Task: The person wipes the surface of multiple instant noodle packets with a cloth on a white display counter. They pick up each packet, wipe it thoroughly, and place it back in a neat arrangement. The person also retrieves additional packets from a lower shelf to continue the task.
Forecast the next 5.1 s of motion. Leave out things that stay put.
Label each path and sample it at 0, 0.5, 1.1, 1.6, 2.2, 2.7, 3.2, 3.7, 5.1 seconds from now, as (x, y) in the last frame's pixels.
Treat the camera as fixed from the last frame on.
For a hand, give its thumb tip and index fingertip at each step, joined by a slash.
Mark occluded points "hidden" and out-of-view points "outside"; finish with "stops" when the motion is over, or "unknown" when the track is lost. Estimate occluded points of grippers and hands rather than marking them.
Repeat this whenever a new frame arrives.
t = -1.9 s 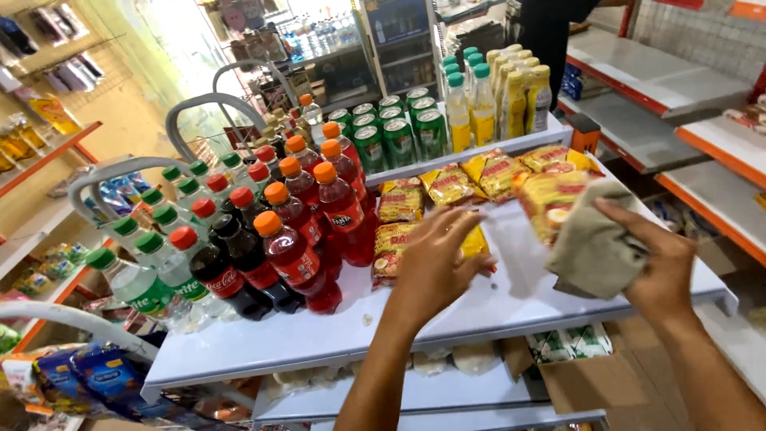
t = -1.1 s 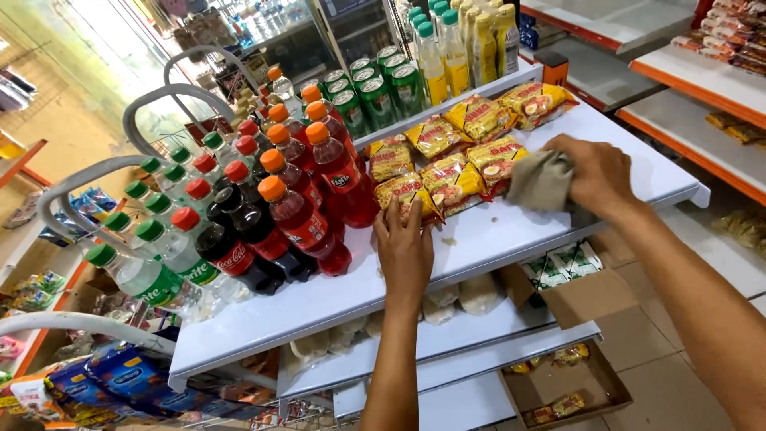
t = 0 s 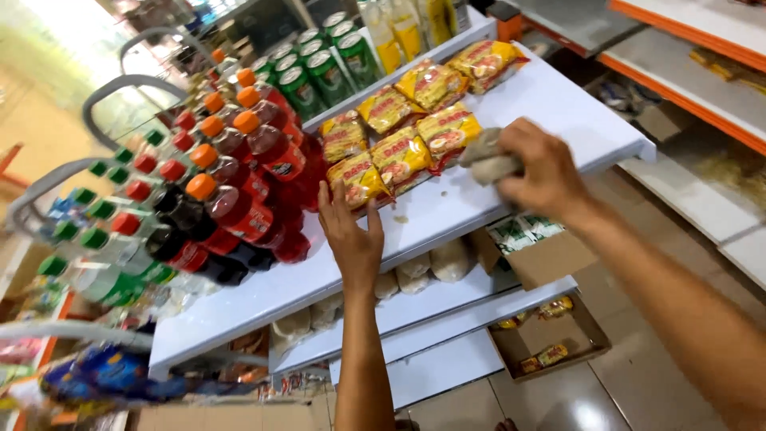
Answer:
grey-beige cloth: (491, 157) (336, 245) (120, 354) (120, 354) (120, 354) (120, 354) (120, 354) (120, 354) (519, 67)
yellow instant noodle packet: (545, 357) (545, 357) (545, 357) (545, 357) (524, 306) (505, 258) (510, 217) (495, 201) (357, 68)
left hand: (369, 201)/(339, 180) (418, 383)/(405, 370) (478, 403)/(471, 390) (466, 289)/(459, 276) (477, 265)/(458, 240) (490, 281)/(454, 255) (460, 250)/(456, 203) (484, 227)/(461, 197) (372, 126)/(343, 109)
right hand: (502, 179)/(499, 154) (373, 264)/(355, 248) (607, 312)/(610, 296) (523, 275)/(514, 262) (454, 247)/(462, 239) (531, 262)/(536, 236) (516, 256)/(541, 227) (569, 199)/(581, 155) (517, 57)/(516, 25)

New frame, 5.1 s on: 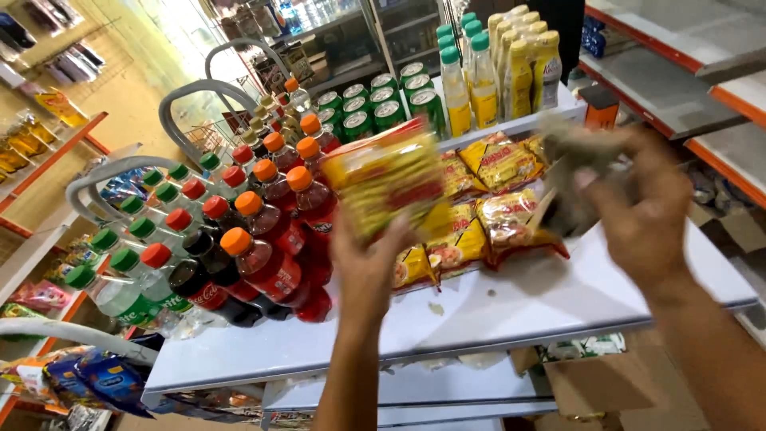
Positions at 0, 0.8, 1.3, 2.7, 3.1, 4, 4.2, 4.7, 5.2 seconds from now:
grey-beige cloth: (577, 168) (498, 147) (531, 151) (518, 151) (484, 188) (491, 191) (518, 163) (496, 190) (474, 196)
yellow instant noodle packet: (388, 186) (481, 156) (475, 166) (495, 174) (469, 186) (460, 188) (466, 184) (461, 188) (475, 158)
left hand: (400, 222)/(375, 195) (495, 186)/(479, 169) (511, 196)/(492, 173) (468, 172)/(461, 171) (458, 169)/(458, 175) (458, 168)/(462, 171) (453, 164)/(457, 174) (454, 167)/(459, 171) (445, 166)/(449, 171)
right hand: (573, 186)/(578, 152) (499, 152)/(505, 124) (526, 176)/(521, 134) (528, 158)/(519, 134) (502, 185)/(484, 164) (496, 197)/(475, 170) (521, 172)/(510, 155) (499, 183)/(488, 166) (477, 210)/(462, 170)

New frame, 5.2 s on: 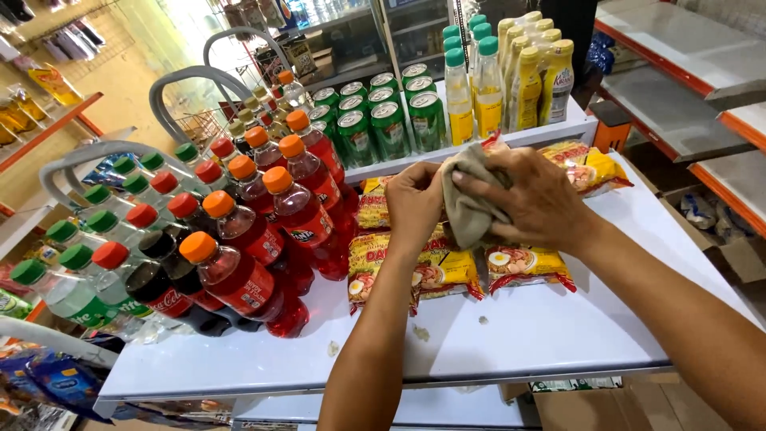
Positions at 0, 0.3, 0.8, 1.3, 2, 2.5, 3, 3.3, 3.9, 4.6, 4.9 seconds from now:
grey-beige cloth: (473, 198) (482, 217) (513, 167) (540, 148) (545, 154) (565, 162) (542, 176) (541, 167) (581, 144) (536, 186) (539, 186)
yellow instant noodle packet: (485, 162) (470, 164) (468, 162) (478, 159) (506, 186) (518, 185) (508, 188) (505, 188) (516, 163) (492, 193) (489, 184)
left hand: (445, 166)/(450, 171) (431, 159)/(435, 173) (427, 154)/(436, 166) (503, 187)/(494, 168) (530, 215)/(500, 156) (516, 221)/(506, 152) (490, 212)/(502, 150) (488, 215)/(503, 157) (516, 196)/(491, 144) (517, 220)/(502, 151) (508, 208)/(493, 158)
right hand: (478, 218)/(465, 173) (502, 229)/(469, 210) (501, 200)/(505, 134) (544, 148)/(531, 143) (548, 152)/(536, 133) (546, 157)/(543, 132) (533, 178)/(535, 133) (549, 167)/(538, 138) (610, 123)/(558, 118) (533, 180)/(526, 163) (531, 175)/(523, 157)

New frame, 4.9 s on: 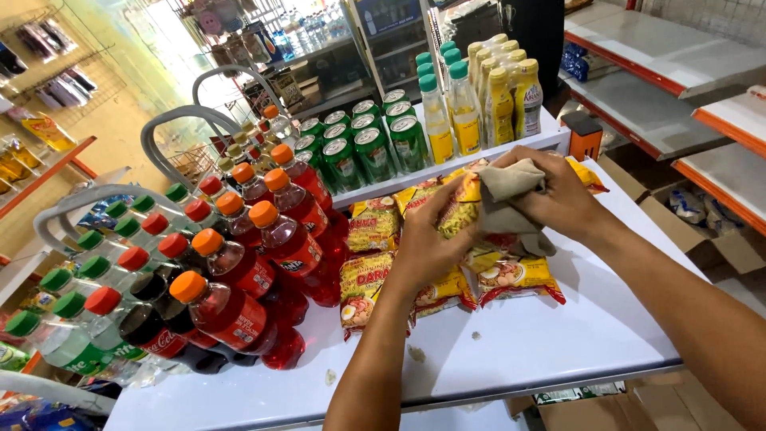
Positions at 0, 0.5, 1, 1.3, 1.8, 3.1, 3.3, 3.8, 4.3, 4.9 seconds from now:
grey-beige cloth: (512, 201) (468, 207) (542, 160) (453, 213) (520, 185) (541, 166) (553, 161) (525, 184) (524, 200) (495, 202)
yellow instant noodle packet: (464, 204) (445, 192) (476, 204) (438, 192) (456, 198) (490, 184) (496, 175) (479, 183) (477, 212) (466, 210)
left hand: (483, 225)/(465, 179) (425, 185)/(440, 182) (439, 188)/(444, 183) (427, 191)/(432, 179) (421, 188)/(430, 178) (470, 200)/(435, 172) (520, 231)/(470, 179) (521, 231)/(456, 169) (497, 227)/(482, 200) (481, 236)/(464, 184)
right hand: (504, 191)/(494, 175) (477, 208)/(457, 163) (530, 155)/(534, 121) (464, 232)/(439, 180) (491, 189)/(510, 145) (528, 154)/(527, 154) (543, 147)/(534, 151) (494, 205)/(506, 142) (505, 173)/(503, 158) (495, 200)/(481, 167)

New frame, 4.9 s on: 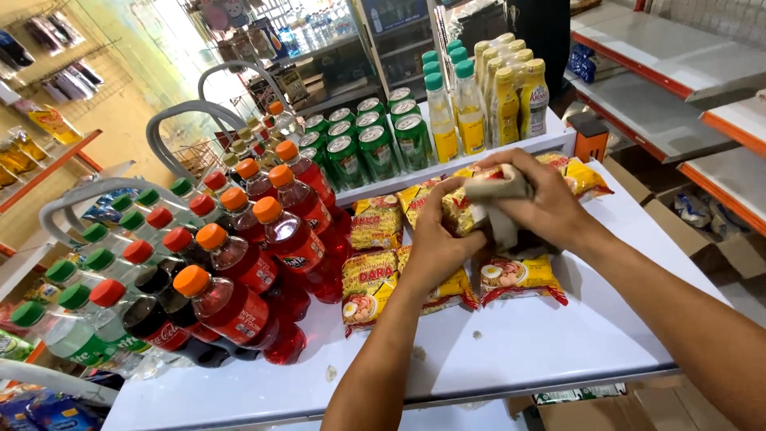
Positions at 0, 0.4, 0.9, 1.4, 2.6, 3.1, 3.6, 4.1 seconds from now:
grey-beige cloth: (499, 201) (496, 203) (509, 198) (516, 197) (502, 175) (500, 191) (489, 194) (498, 193)
yellow instant noodle packet: (469, 208) (471, 203) (476, 196) (478, 201) (475, 200) (476, 198) (461, 188) (455, 183)
left hand: (484, 235)/(468, 182) (484, 233)/(468, 182) (483, 233)/(467, 179) (500, 224)/(471, 184) (458, 214)/(449, 198) (463, 218)/(463, 211) stops
right hand: (499, 200)/(486, 165) (482, 211)/(480, 155) (491, 193)/(485, 146) (512, 159)/(514, 153) (507, 192)/(502, 155) (517, 188)/(491, 182) (502, 190)/(482, 185) (511, 181)/(491, 177)

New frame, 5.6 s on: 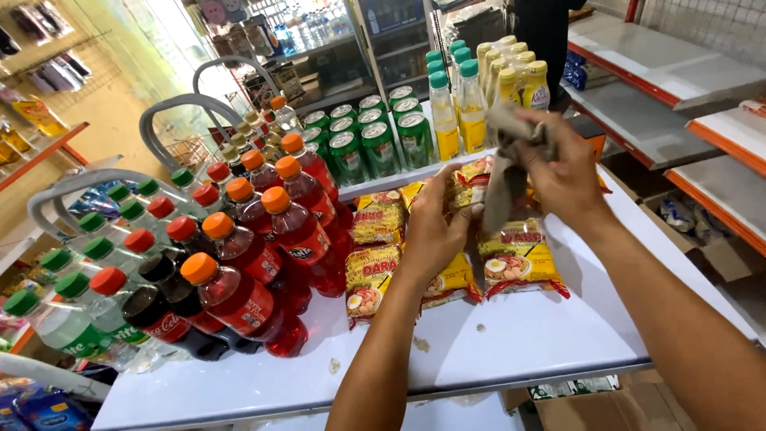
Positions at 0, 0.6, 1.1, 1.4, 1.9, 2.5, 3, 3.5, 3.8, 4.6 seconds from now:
grey-beige cloth: (511, 158) (489, 187) (512, 167) (507, 173) (509, 178) (491, 176) (449, 202) (455, 191) (465, 198) (479, 180)
yellow instant noodle packet: (476, 188) (468, 202) (473, 188) (475, 190) (477, 193) (457, 196) (431, 182) (429, 188) (417, 179) (429, 183)
left hand: (470, 207)/(457, 163) (464, 213)/(463, 171) (480, 208)/(462, 165) (479, 207)/(460, 167) (465, 216)/(471, 173) (451, 179)/(433, 160) (403, 164)/(408, 168) (418, 170)/(413, 169) (381, 164)/(397, 167) (387, 178)/(400, 179)
right hand: (510, 154)/(508, 124) (489, 183)/(478, 153) (498, 170)/(504, 133) (503, 177)/(500, 143) (499, 182)/(491, 150) (503, 178)/(495, 151) (465, 230)/(444, 207) (473, 229)/(446, 191) (475, 227)/(454, 194) (449, 207)/(464, 157)

